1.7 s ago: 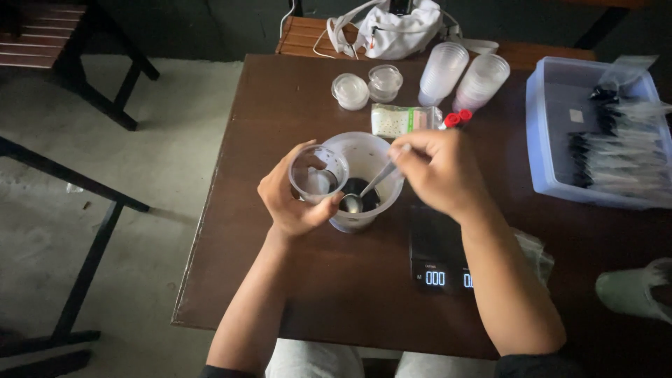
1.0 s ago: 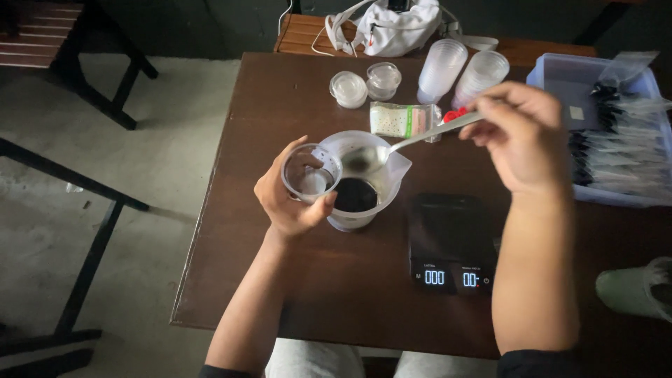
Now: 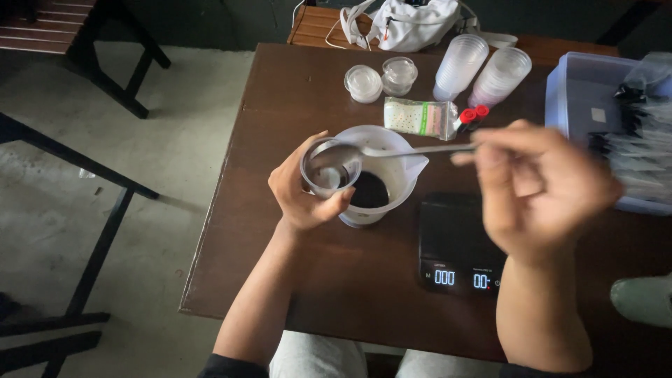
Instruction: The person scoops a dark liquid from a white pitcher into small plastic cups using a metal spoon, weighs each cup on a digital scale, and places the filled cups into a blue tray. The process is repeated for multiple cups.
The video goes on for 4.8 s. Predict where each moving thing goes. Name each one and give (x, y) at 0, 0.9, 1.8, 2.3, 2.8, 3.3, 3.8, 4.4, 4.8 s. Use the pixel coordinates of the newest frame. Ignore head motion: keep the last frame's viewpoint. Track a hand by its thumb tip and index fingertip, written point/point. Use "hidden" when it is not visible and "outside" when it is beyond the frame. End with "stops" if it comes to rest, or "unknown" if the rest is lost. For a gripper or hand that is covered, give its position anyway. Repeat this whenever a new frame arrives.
metal spoon: (404, 152) (388, 180) (436, 111) (407, 143) (436, 119) (392, 165) (383, 180) (412, 149) (439, 119)
right hand: (486, 139)/(481, 140) (403, 150)/(394, 152) (533, 94)/(527, 97) (488, 125)/(482, 124) (533, 92)/(523, 99) (405, 139)/(399, 146) (399, 152)/(389, 154) (472, 103)/(463, 106) (529, 90)/(520, 102)

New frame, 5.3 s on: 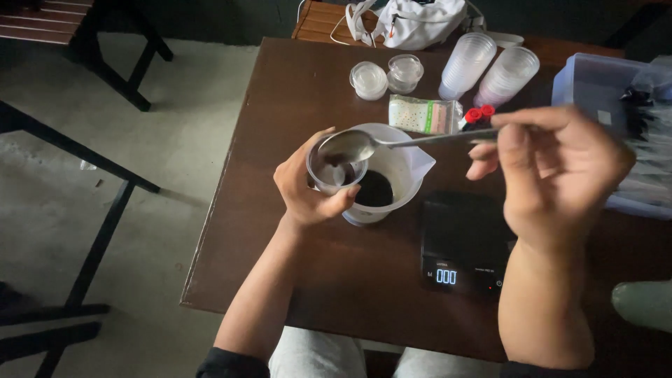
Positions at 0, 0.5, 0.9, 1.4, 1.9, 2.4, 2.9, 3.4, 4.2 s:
metal spoon: (415, 142) (462, 114) (400, 159) (397, 178) (410, 151) (455, 115) (421, 134) (407, 156) (395, 163)
small clear plastic cup: (337, 164) (337, 163) (337, 165) (348, 175) (333, 166) (335, 164) (335, 165) (338, 164) (342, 171)
left hand: (357, 182)/(334, 135) (358, 181)/(330, 133) (359, 182)/(330, 136) (374, 200)/(338, 141) (361, 185)/(323, 132) (358, 182)/(325, 135) (357, 180)/(328, 137) (358, 178)/(328, 135) (368, 190)/(331, 140)
right hand: (504, 123)/(498, 125) (563, 84)/(553, 95) (430, 131)/(427, 132) (418, 150)/(407, 156) (466, 104)/(455, 107) (546, 88)/(535, 100) (511, 111)/(504, 119) (493, 141)/(493, 143) (404, 146)/(403, 149)

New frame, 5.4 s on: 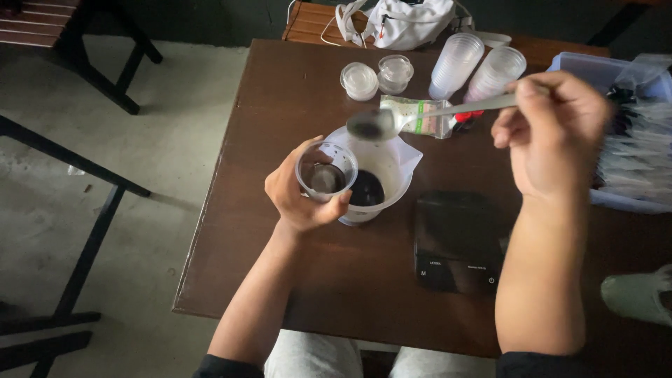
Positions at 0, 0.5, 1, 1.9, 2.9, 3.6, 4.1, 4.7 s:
metal spoon: (433, 112) (414, 142) (436, 129) (390, 179) (442, 120) (405, 157) (418, 151) (393, 182)
small clear plastic cup: (326, 171) (327, 171) (328, 170) (344, 185) (324, 171) (326, 172) (328, 171) (352, 195)
white plastic pitcher: (369, 174) (369, 174) (369, 174) (372, 179) (370, 174) (370, 174) (370, 174) (380, 184)
left hand: (348, 186)/(317, 143) (350, 185)/(321, 146) (350, 186)/(319, 144) (370, 213)/(332, 151) (350, 187)/(315, 146) (352, 188)/(316, 147) (353, 187)/(318, 147) (378, 213)/(338, 166)
right hand: (519, 85)/(514, 94) (501, 120)/(494, 123) (543, 112)/(533, 116) (406, 158)/(395, 159) (530, 95)/(519, 105) (491, 138)/(486, 140) (476, 111)/(472, 118) (402, 168)/(399, 171)

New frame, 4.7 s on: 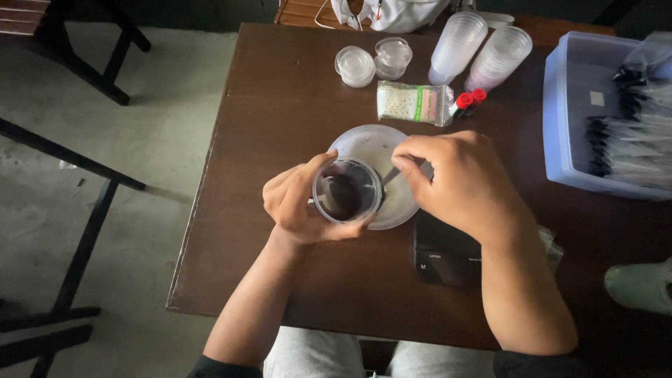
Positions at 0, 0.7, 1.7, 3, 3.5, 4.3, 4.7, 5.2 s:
metal spoon: (391, 175) (403, 147) (426, 121) (402, 154) (442, 126) (390, 177) (395, 168) (402, 153)
small clear plastic cup: (346, 191) (314, 168) (317, 165) (321, 165) (318, 163) (340, 191) (326, 174) (319, 168)
white plastic pitcher: (376, 178) (364, 168) (364, 168) (364, 168) (364, 168) (371, 179) (364, 170) (362, 170)
left hand: (374, 209)/(331, 160) (345, 184)/(303, 140) (342, 186)/(307, 138) (346, 184)/(309, 136) (344, 181)/(307, 134) (367, 219)/(325, 156) (356, 199)/(314, 140) (347, 187)/(306, 139)
right hand: (400, 160)/(397, 164) (458, 103)/(452, 111) (530, 99)/(517, 105) (497, 134)/(497, 136) (513, 87)/(512, 94) (403, 154)/(398, 165) (432, 131)/(419, 130) (453, 108)/(446, 113)

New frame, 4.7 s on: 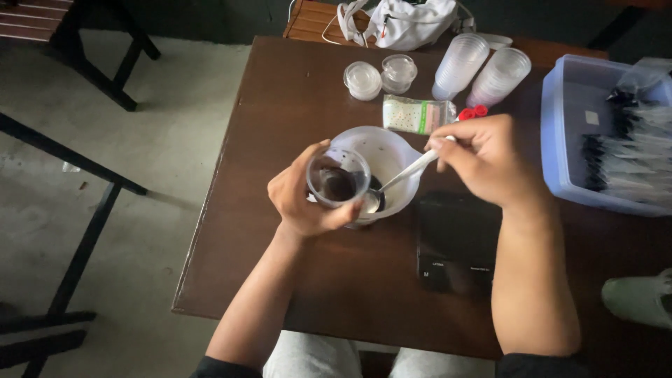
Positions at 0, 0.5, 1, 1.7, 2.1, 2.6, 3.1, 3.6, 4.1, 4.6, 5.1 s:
metal spoon: (402, 175) (408, 162) (443, 118) (409, 160) (456, 117) (395, 172) (398, 164) (419, 141) (448, 123) (413, 149) (406, 154)
small clear plastic cup: (338, 177) (331, 173) (330, 171) (332, 171) (333, 172) (350, 191) (332, 176) (322, 171) (326, 172) stops
left hand: (367, 202)/(328, 146) (357, 191)/(320, 144) (355, 189)/(320, 144) (357, 188)/(322, 145) (358, 187)/(321, 144) (377, 212)/(336, 160) (362, 197)/(319, 145) (347, 187)/(312, 144) (350, 188)/(316, 144) stops
right hand: (439, 141)/(426, 140) (458, 120)/(451, 125) (534, 96)/(525, 106) (493, 145)/(490, 152) (549, 89)/(542, 101) (410, 151)/(407, 159) (444, 124)/(436, 124) (484, 106)/(478, 109) (540, 103)/(530, 112) (498, 132)/(493, 136) (482, 142)/(484, 142)

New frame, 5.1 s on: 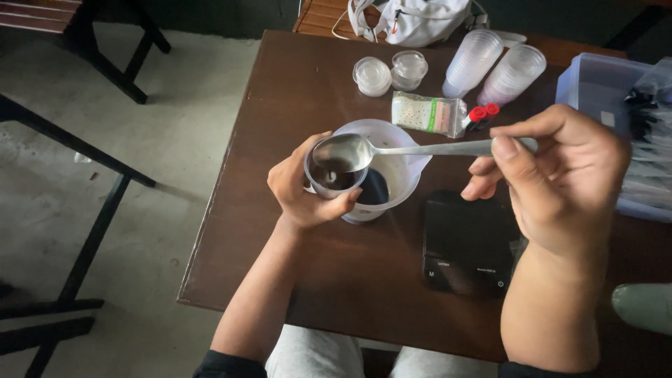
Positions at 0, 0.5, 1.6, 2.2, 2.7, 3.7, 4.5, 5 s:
metal spoon: (415, 150) (417, 155) (415, 169) (403, 179) (407, 167) (440, 135) (471, 120) (414, 172)
small clear plastic cup: (336, 167) (336, 165) (349, 189) (357, 187) (337, 172) (339, 166) (341, 166) (363, 196)
white plastic pitcher: (377, 171) (377, 171) (388, 181) (385, 177) (379, 172) (380, 173) (380, 173) (392, 185)
left hand: (359, 184)/(325, 140) (359, 184)/(326, 140) (372, 216)/(339, 158) (383, 211)/(344, 155) (359, 196)/(329, 140) (363, 184)/(327, 137) (366, 182)/(328, 136) (389, 218)/(350, 163)
right hand: (494, 140)/(495, 140) (491, 147)/(497, 155) (452, 148)/(451, 156) (409, 170)/(407, 170) (446, 135)/(441, 138) (530, 117)/(532, 119) (578, 114)/(571, 115) (440, 160)/(443, 169)

